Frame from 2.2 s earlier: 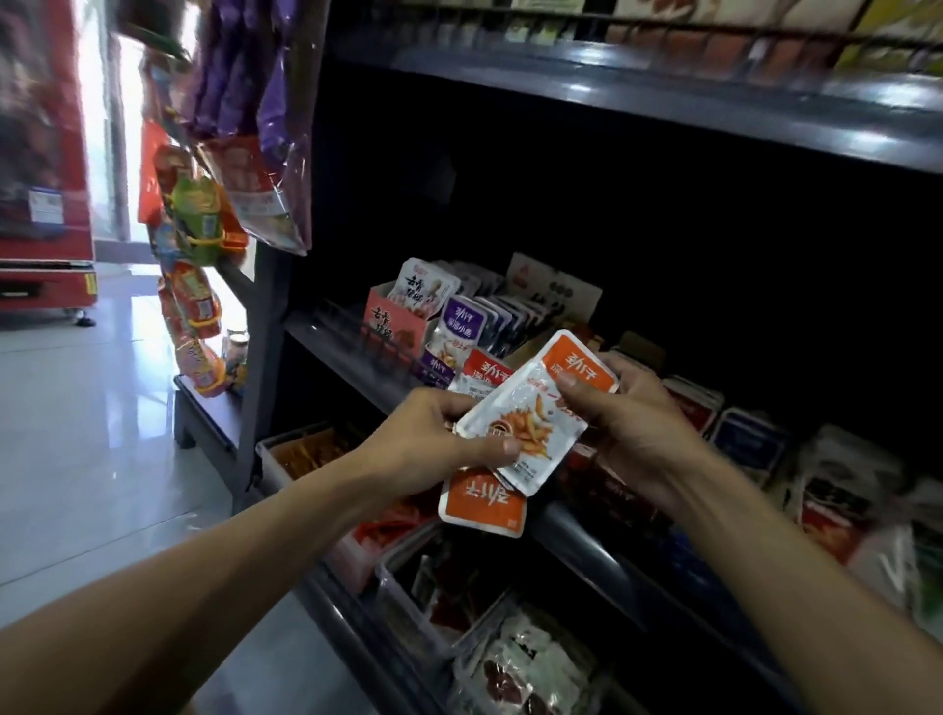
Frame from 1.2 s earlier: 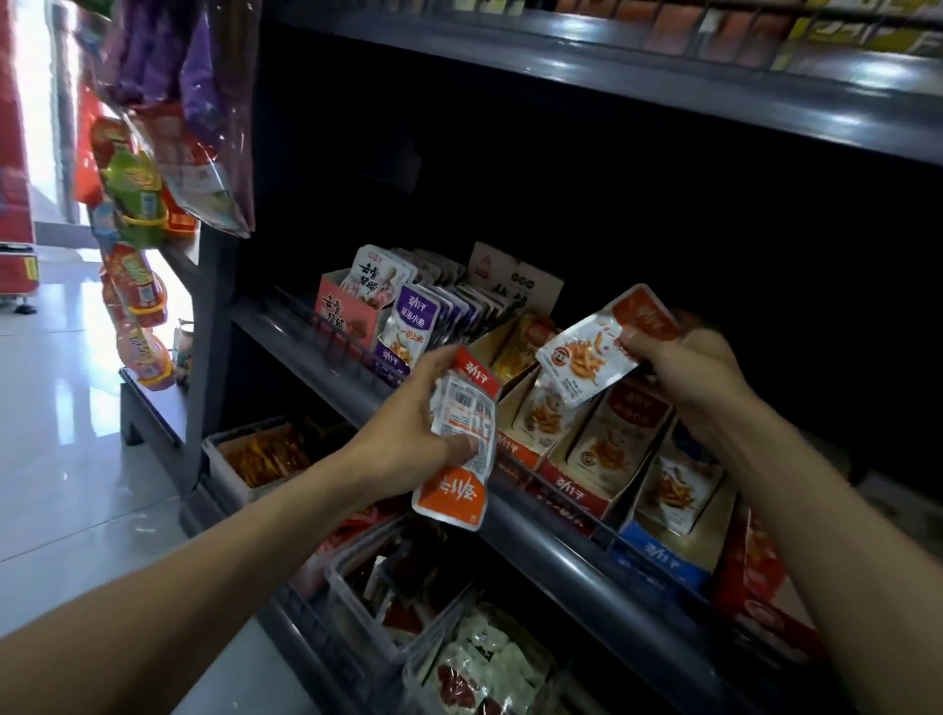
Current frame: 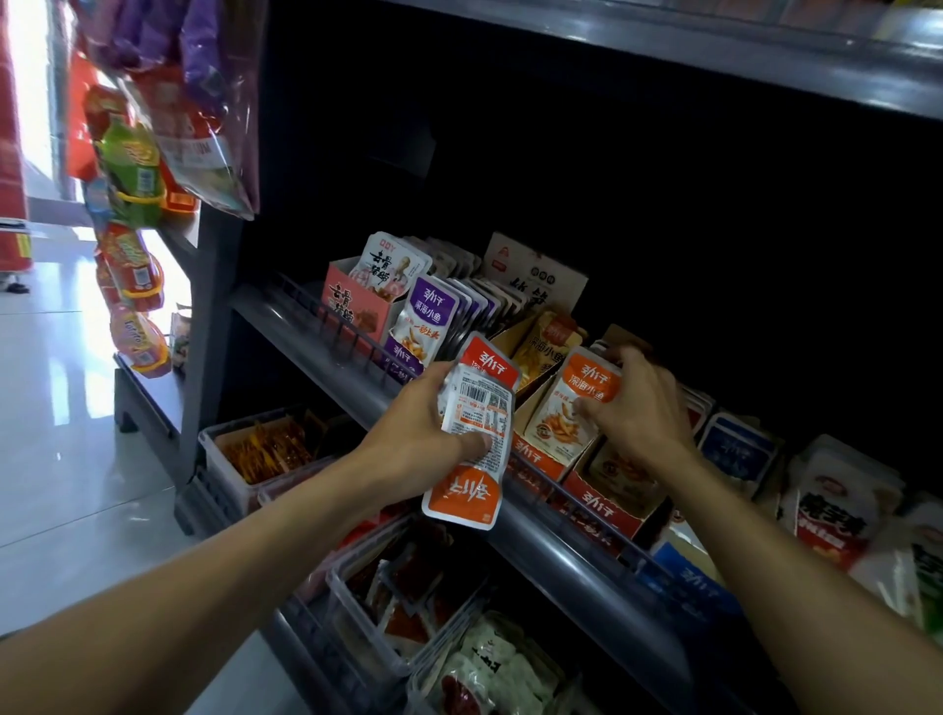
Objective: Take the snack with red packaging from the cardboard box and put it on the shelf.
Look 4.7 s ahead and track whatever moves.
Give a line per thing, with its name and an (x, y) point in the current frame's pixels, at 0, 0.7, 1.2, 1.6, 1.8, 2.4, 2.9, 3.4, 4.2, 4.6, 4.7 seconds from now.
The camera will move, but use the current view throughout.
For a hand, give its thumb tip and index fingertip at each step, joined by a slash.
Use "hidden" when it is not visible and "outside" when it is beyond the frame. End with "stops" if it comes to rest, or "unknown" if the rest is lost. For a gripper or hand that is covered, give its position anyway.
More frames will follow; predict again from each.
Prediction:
orange and white snack packet: (570, 408) (569, 417) (602, 377) hidden hidden hidden hidden hidden hidden hidden hidden
orange and white snack packet: (471, 450) (484, 444) (505, 410) (550, 394) (551, 388) (562, 384) (578, 391) (571, 410) (573, 401) stops
red and white snack packet: (485, 367) (474, 374) (475, 383) (496, 363) (501, 422) (513, 434) (477, 406) (486, 418) (617, 468) (736, 395) (717, 403)
left hand: (491, 444)/(472, 369) (499, 436)/(486, 395) (475, 385)/(493, 411) (473, 359)/(508, 348) (536, 421)/(529, 406) (534, 433)/(538, 433) (489, 413)/(491, 375) (495, 434)/(465, 336) (581, 529)/(603, 480) (620, 477)/(619, 421) (617, 498)/(616, 452)
right hand: (575, 402)/(605, 353) (573, 353)/(588, 327) (542, 422)/(524, 395) (605, 371)/(590, 375) (603, 373)/(587, 375) (610, 369)/(598, 374) (616, 365)/(613, 379) (606, 385)/(618, 397) (647, 444)/(645, 447) (759, 378)/(774, 373) (729, 382)/(746, 385)

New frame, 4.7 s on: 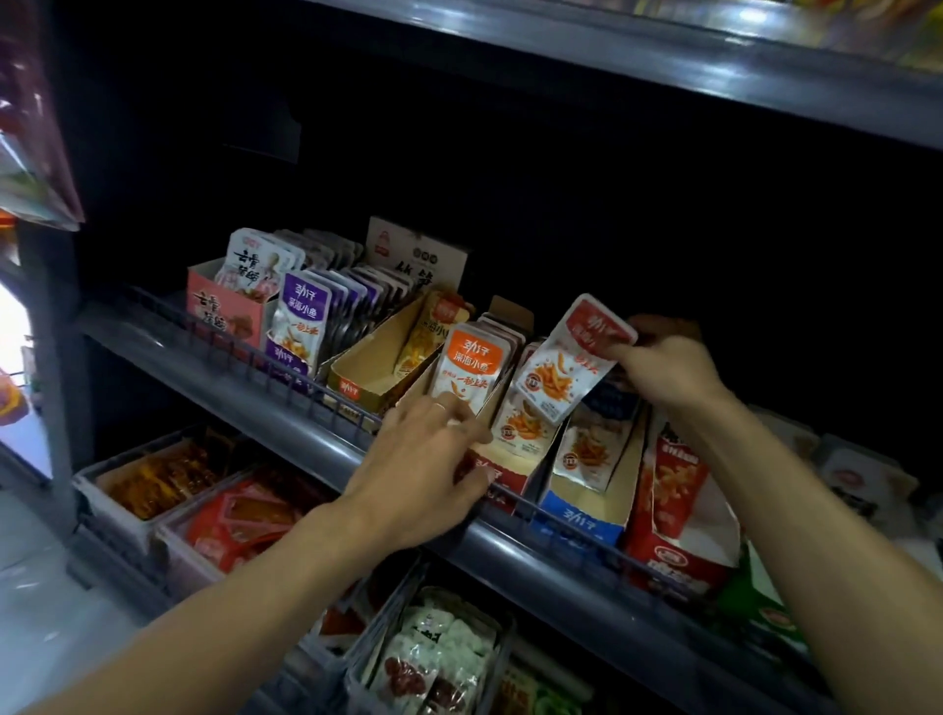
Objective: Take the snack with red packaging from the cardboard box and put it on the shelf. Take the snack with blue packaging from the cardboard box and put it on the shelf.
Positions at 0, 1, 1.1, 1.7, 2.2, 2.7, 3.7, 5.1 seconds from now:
red and white snack packet: (575, 358) (531, 405) (528, 407) (536, 386) stops
left hand: (499, 460)/(498, 418) (488, 466)/(490, 416) (480, 464)/(482, 415) outside/(180, 668) outside outside outside outside
right hand: (590, 337)/(602, 337) (549, 363)/(568, 341) (527, 361)/(540, 338) (199, 584)/(225, 538) outside outside outside outside

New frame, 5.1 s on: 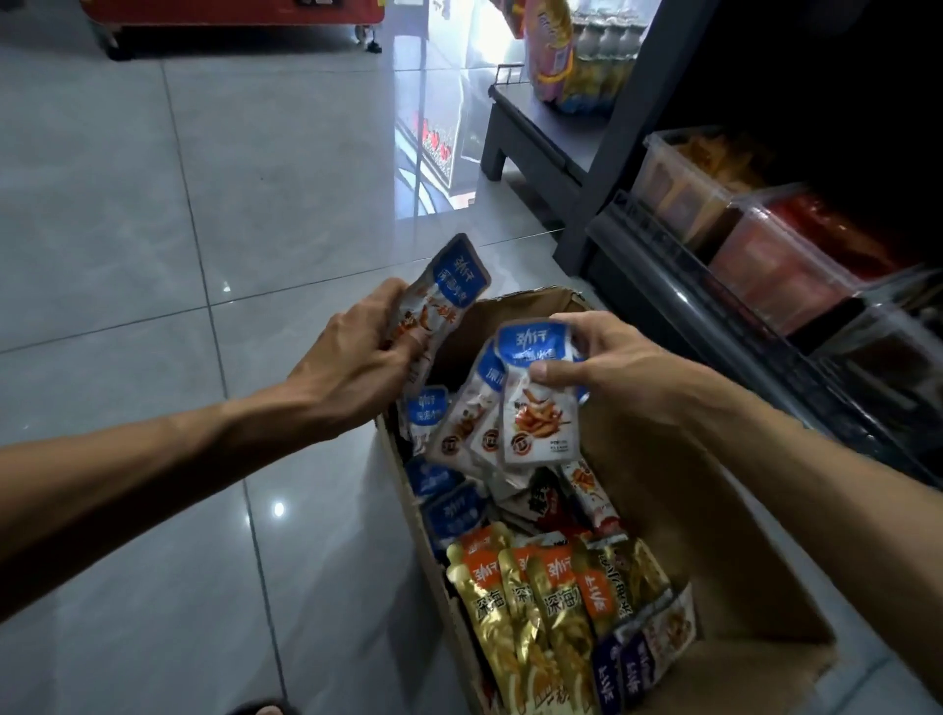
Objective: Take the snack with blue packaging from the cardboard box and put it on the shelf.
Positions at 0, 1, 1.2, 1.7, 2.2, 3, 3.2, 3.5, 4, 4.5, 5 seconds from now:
bunch of blue and white snack packets: (530, 395) outside hidden hidden hidden hidden hidden hidden hidden hidden hidden
bunch of blue and white snack packets: (436, 305) outside outside hidden hidden hidden hidden hidden hidden hidden hidden
left hand: (438, 312)/(436, 302) outside outside unknown
right hand: (541, 366)/(528, 347) outside outside unknown

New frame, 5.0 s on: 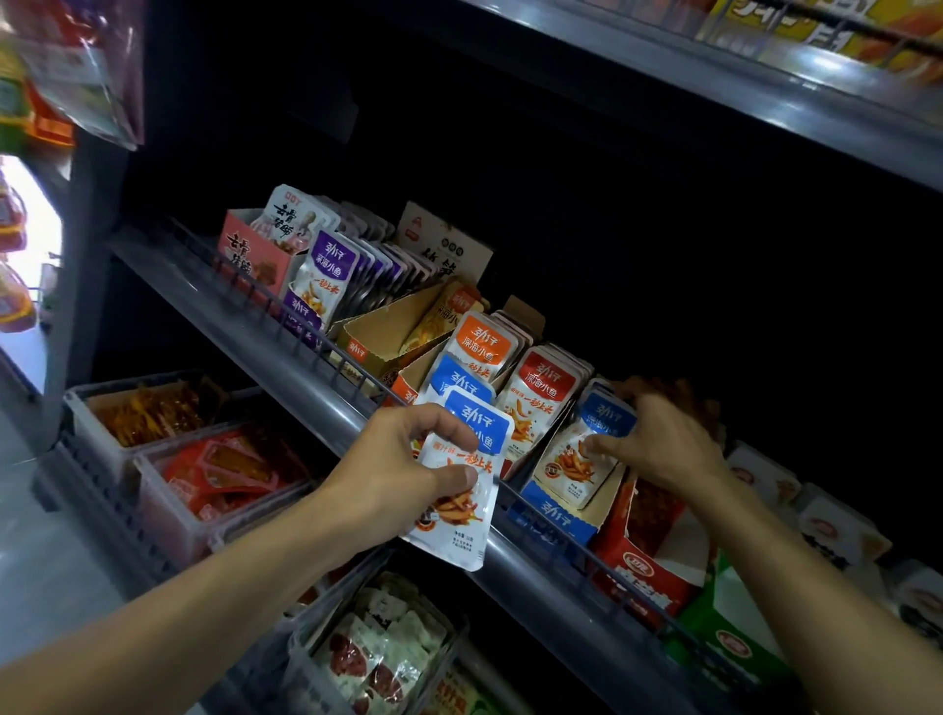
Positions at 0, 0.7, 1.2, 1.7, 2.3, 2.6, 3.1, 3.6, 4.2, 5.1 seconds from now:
bunch of blue and white snack packets: (585, 450) (585, 450) (594, 480) (594, 480) (594, 480) (594, 480) (594, 480) (594, 480) hidden hidden
bunch of blue and white snack packets: (460, 472) (465, 480) (516, 475) (554, 457) (572, 437) (576, 421) (616, 411) (627, 414) (584, 454) (583, 448)
left hand: (482, 470)/(478, 448) (479, 472)/(483, 457) (525, 475)/(525, 432) (528, 501)/(533, 455) (544, 481)/(555, 442) (552, 478)/(553, 404) (557, 471)/(551, 421) (547, 515)/(554, 457) (548, 516)/(559, 457) (542, 502)/(555, 446)
right hand: (584, 439)/(615, 398) (589, 436)/(621, 396) (538, 454)/(536, 387) (582, 426)/(567, 416) (596, 401)/(583, 407) (607, 390)/(599, 398) (647, 379)/(640, 385) (642, 377)/(651, 391) (589, 433)/(614, 421) (585, 431)/(616, 386)

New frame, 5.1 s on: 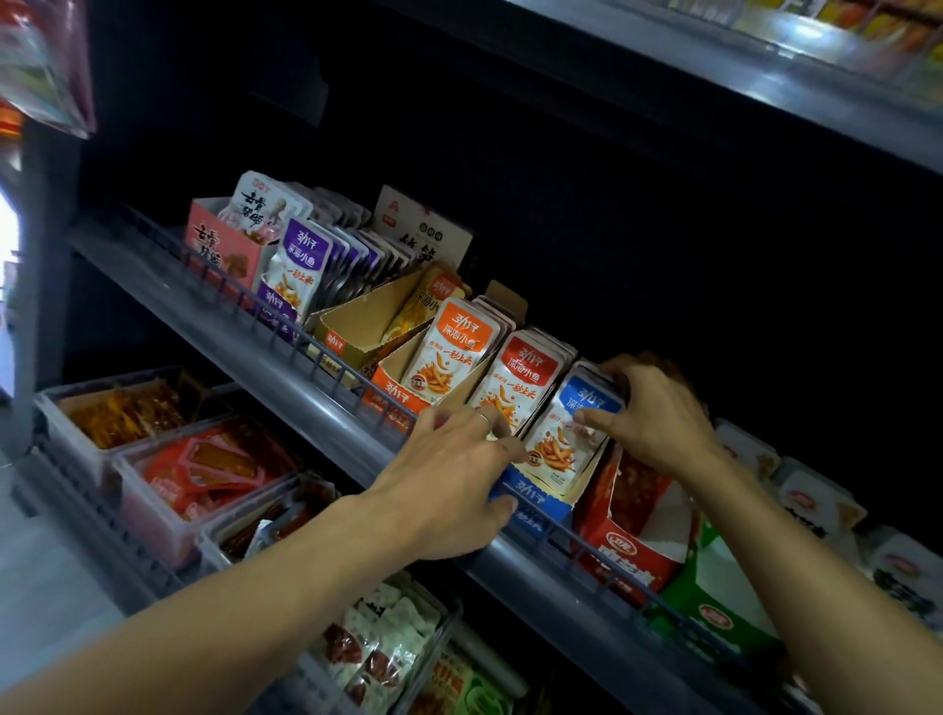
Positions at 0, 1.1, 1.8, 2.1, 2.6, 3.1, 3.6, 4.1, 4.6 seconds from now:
bunch of blue and white snack packets: (567, 432) hidden hidden hidden hidden hidden hidden hidden (545, 448)
bunch of blue and white snack packets: hidden outside outside outside outside outside outside outside (108, 441)
bunch of blue and white snack packets: hidden outside outside outside outside outside outside outside (79, 486)
left hand: (526, 488)/(538, 432) outside outside outside outside outside outside outside (123, 477)/(147, 477)
right hand: (569, 415)/(599, 369) outside/(8, 586) outside outside outside outside outside (94, 535)/(99, 541) (241, 393)/(234, 378)

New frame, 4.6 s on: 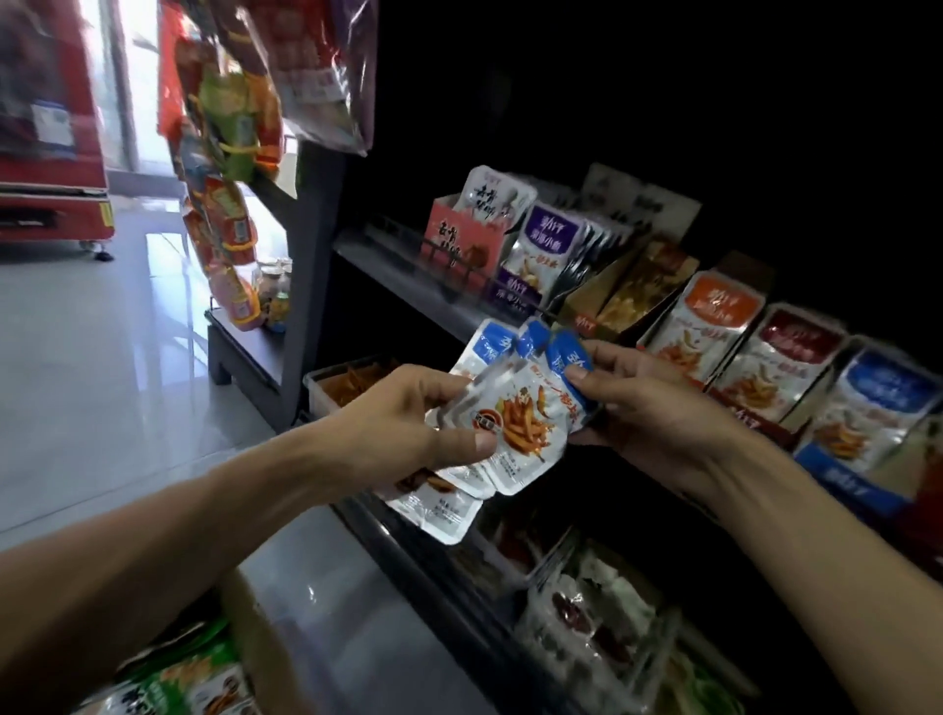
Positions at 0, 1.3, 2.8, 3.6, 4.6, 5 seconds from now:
bunch of blue and white snack packets: (523, 411) outside (896, 423) outside outside hidden
bunch of blue and white snack packets: (454, 450) (740, 404) (790, 442) (860, 423) (920, 401) (857, 429)
left hand: (502, 443)/(510, 444) (772, 424)/(795, 415) (798, 477)/(815, 330) (808, 471)/(819, 433) (843, 478)/(835, 424) (833, 479)/(835, 421)
right hand: (554, 372)/(539, 358) outside (901, 360)/(917, 335) (932, 378)/(886, 379) outside (876, 417)/(903, 358)

